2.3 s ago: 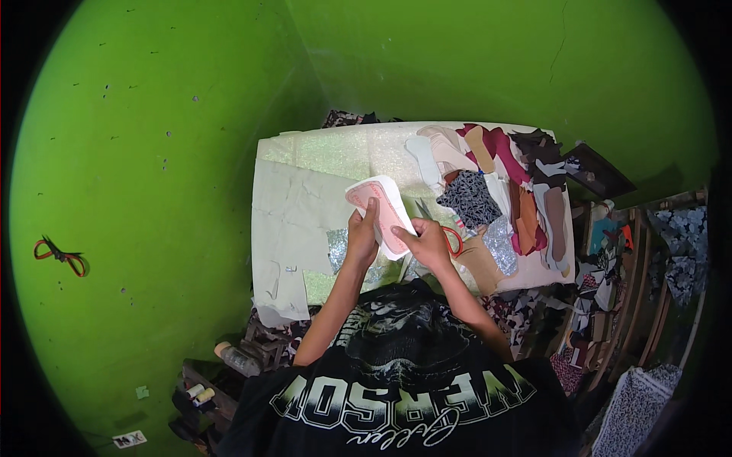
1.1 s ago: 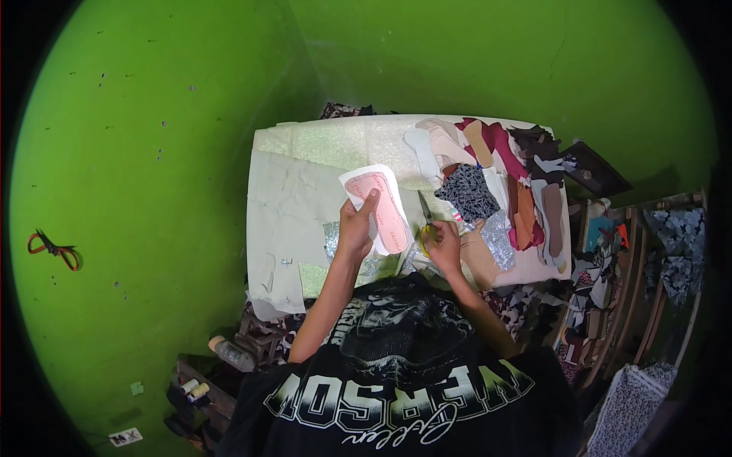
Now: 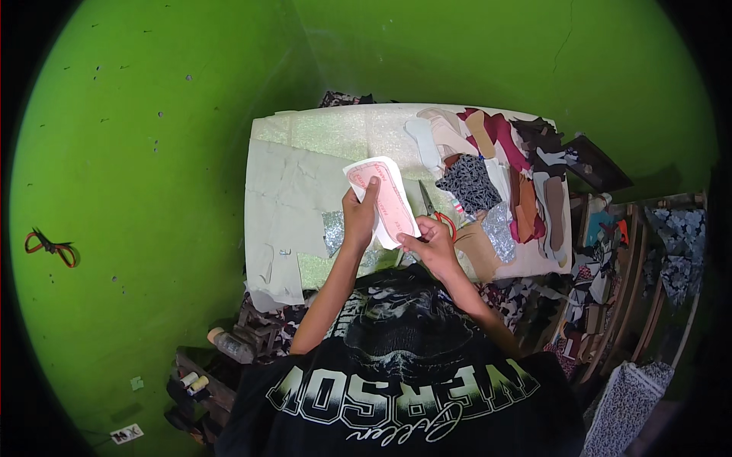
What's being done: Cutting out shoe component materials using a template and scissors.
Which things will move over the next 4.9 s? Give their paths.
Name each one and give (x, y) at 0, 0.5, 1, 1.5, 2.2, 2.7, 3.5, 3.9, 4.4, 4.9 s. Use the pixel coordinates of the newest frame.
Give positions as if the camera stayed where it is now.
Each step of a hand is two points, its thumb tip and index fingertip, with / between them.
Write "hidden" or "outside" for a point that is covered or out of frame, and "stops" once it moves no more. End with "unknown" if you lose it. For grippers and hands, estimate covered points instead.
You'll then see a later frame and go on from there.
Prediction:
pink insole template: (388, 203) (391, 206) (382, 210) (397, 217) (393, 218) (398, 224) (394, 232) (399, 229) (394, 238) (397, 240)
white fabric piece: (398, 193) (404, 194) (405, 198) (417, 201) (412, 198) (423, 200) (403, 278) (406, 280) (390, 291) (390, 292)
scissors with red and yellow handles: (433, 214) (431, 214) (441, 235) (435, 272) (424, 263) (427, 253) (446, 246) (451, 246) (466, 256) (470, 256)
left hand: (377, 180)/(382, 181) (387, 185)/(388, 181) (385, 189)/(387, 181) (400, 194)/(392, 184) (395, 193)/(391, 187) (403, 199)/(400, 192) (409, 214)/(408, 200) (418, 214)/(418, 199) (418, 230)/(421, 210) (423, 233)/(426, 209)
right hand: (400, 238)/(401, 231) (437, 242)/(443, 221) (441, 268)/(428, 236) (448, 317)/(429, 275) (406, 290)/(421, 261) (413, 275)/(427, 255) (444, 281)/(446, 247) (439, 275)/(449, 252) (457, 299)/(469, 259) (469, 303)/(469, 256)

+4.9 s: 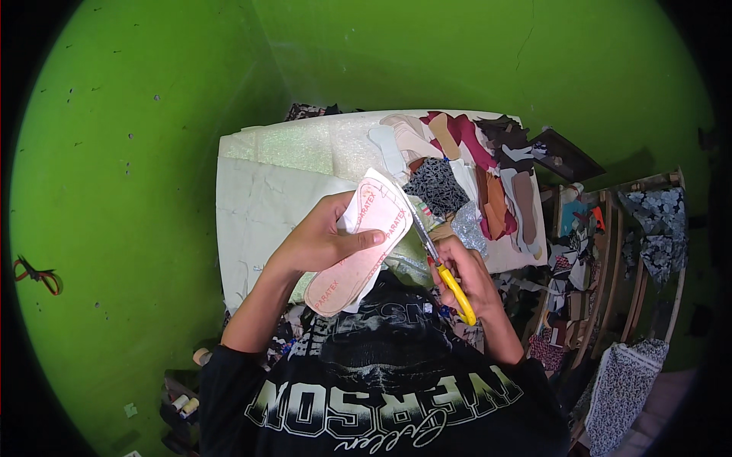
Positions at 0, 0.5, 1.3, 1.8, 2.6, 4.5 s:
pink insole template: (360, 248) (359, 245) (355, 260) (356, 264) (353, 277) (374, 222)
white fabric piece: (358, 299) (357, 298) (341, 310) (334, 313) (325, 319) (377, 245)
scissors with red and yellow handles: (436, 258) (436, 258) (436, 264) (436, 262) (435, 259) (453, 220)
left hand: (385, 239)/(387, 215) (384, 235)/(387, 213) (385, 250)/(391, 230) (384, 259)/(393, 237) (385, 279)/(396, 261) (348, 211)/(338, 196)
right hand: (438, 304)/(436, 257) (441, 306)/(438, 261) (440, 308)/(438, 268) (434, 304)/(440, 265) (442, 291)/(441, 264) (407, 238)/(430, 212)

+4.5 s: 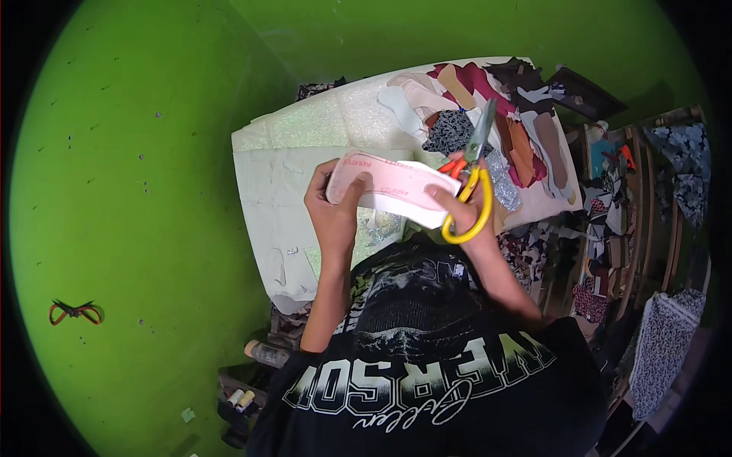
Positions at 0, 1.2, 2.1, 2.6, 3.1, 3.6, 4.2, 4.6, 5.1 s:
pink insole template: (391, 183) (370, 163) (374, 169) (379, 172) (387, 180) (392, 182) (408, 196) (407, 195) (399, 192)
white fabric piece: (398, 207) (394, 157) (397, 160) (402, 163) (403, 156) (404, 158) (414, 159) (388, 188) (403, 150)
scissors with red and yellow handles: (474, 169) (431, 230) (430, 231) (427, 224) (426, 221) (427, 212) (434, 210) (446, 191) (449, 192)
left hand: (363, 177)/(350, 164) (386, 189)/(358, 152) (391, 194)/(367, 159) (397, 197)/(369, 157) (404, 209)/(388, 166) (407, 212)/(394, 171) (414, 228)/(409, 179) (413, 229)/(400, 176) (414, 204)/(398, 174)
right hand: (428, 195)/(448, 164) (431, 268)/(438, 237) (425, 274)/(437, 236) (415, 267)/(436, 224) (407, 256)/(437, 213) (409, 246)/(441, 210) (415, 242)/(439, 197) (436, 227)/(442, 200) (422, 222)/(441, 198)

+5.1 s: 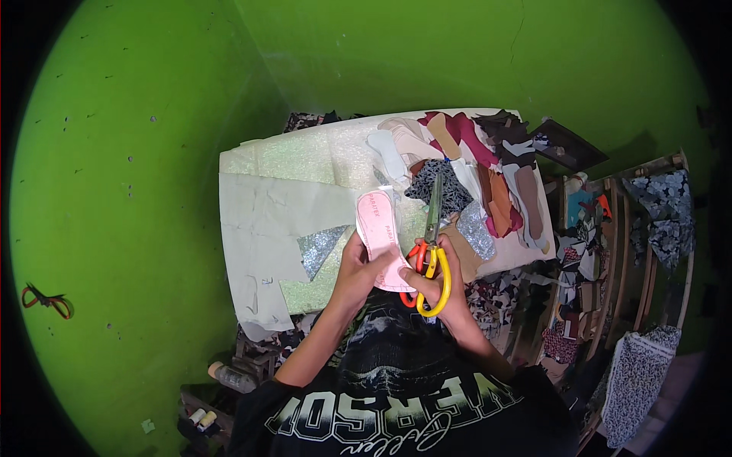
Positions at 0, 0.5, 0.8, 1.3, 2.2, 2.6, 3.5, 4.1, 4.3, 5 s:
pink insole template: (382, 240) (373, 252) (378, 256) (382, 256) (372, 275) (348, 293) (363, 284) (433, 256) (428, 258) (435, 271)
white fabric piece: (390, 200) (375, 209) (379, 205) (378, 201) (384, 326) (353, 349) (358, 338) (455, 303) (447, 306) (461, 221)
scissors with red and yellow handles: (430, 244) (417, 253) (407, 266) (408, 271) (424, 265) (404, 284) (435, 276) (462, 250) (461, 251) (501, 256)
left hand: (395, 253)/(382, 223) (365, 220)/(369, 216) (374, 221)/(379, 215) (376, 221)/(379, 215) (389, 242)/(390, 230) (373, 265)/(376, 250) (395, 262)/(399, 248) (446, 223)/(439, 214) (444, 225)/(439, 216) (473, 252)/(471, 239)
right hand: (402, 271)/(422, 249) (394, 289)/(410, 258) (401, 298)/(411, 254) (394, 292)/(409, 264) (409, 299)/(433, 263) (386, 315)/(411, 285) (429, 315)/(442, 280) (457, 281)/(460, 246) (450, 283)/(463, 251) (497, 292)/(508, 251)

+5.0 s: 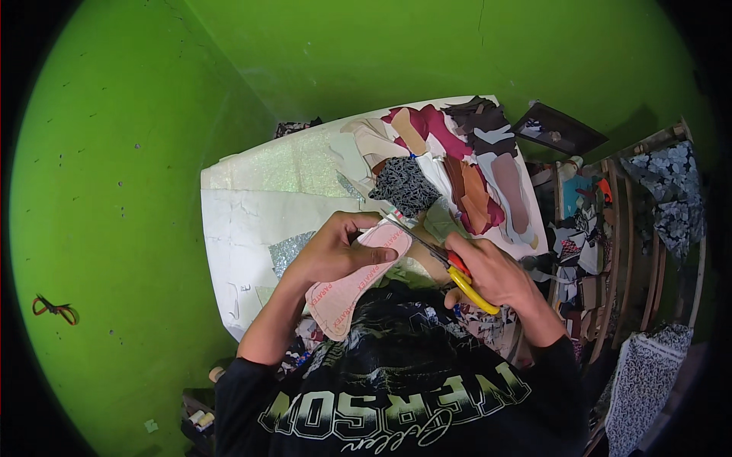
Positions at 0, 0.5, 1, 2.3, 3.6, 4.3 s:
pink insole template: (355, 278) (349, 282) (342, 290) (398, 219) (363, 192) (348, 196)
white fabric piece: (383, 223) (378, 229) hidden (401, 200) (376, 186) (363, 186)
scissors with red and yellow handles: (444, 259) (443, 263) (441, 272) (471, 187) (426, 221) (416, 235)
left hand: (397, 256)/(400, 242) (390, 265)/(395, 246) (384, 278)/(390, 263) (315, 219)/(376, 196) (348, 187)/(346, 174) (334, 187)/(334, 181)
right hand: (439, 300)/(454, 253) (441, 314)/(453, 253) (442, 326)/(451, 267) (447, 212)/(465, 189) (392, 240)/(414, 222) (388, 258)/(408, 235)

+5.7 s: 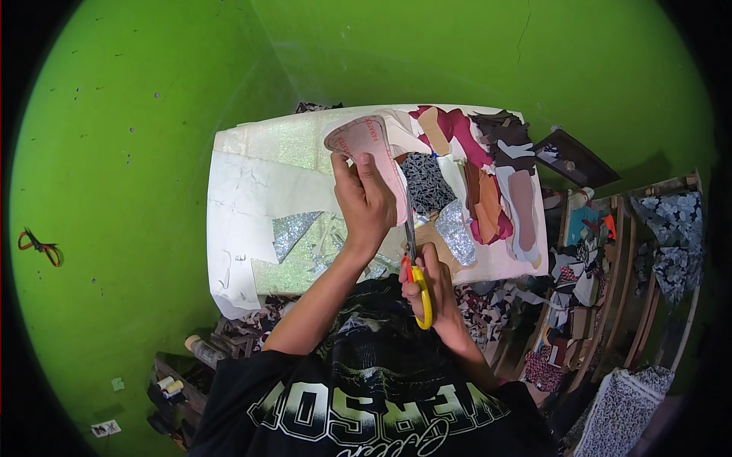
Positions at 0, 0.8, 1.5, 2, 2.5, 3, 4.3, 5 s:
pink insole template: (379, 167) (390, 179) (404, 201) (397, 206) (391, 206) (376, 214) (277, 236) hidden
white fabric piece: (397, 167) (377, 125) (386, 146) (381, 150) (376, 153) (355, 163) (253, 210) (272, 213)
scissors with red and yellow handles: (413, 258) (422, 259) (424, 246) (418, 242) (415, 243) (419, 223) (325, 235) (325, 235)
left hand: (363, 153)/(365, 156) (378, 164)/(375, 165) (392, 184)/(392, 180) (389, 190)/(393, 185) (386, 194)/(389, 181) (369, 199)/(371, 185) (259, 220)/(269, 210) (258, 202)/(276, 197)
right hand: (404, 285)/(414, 265) (408, 280)/(424, 266) (411, 261)/(418, 247) (411, 263)/(416, 238) (403, 268)/(415, 243) (405, 241)/(416, 235) (283, 247)/(291, 241) (285, 237)/(294, 237)

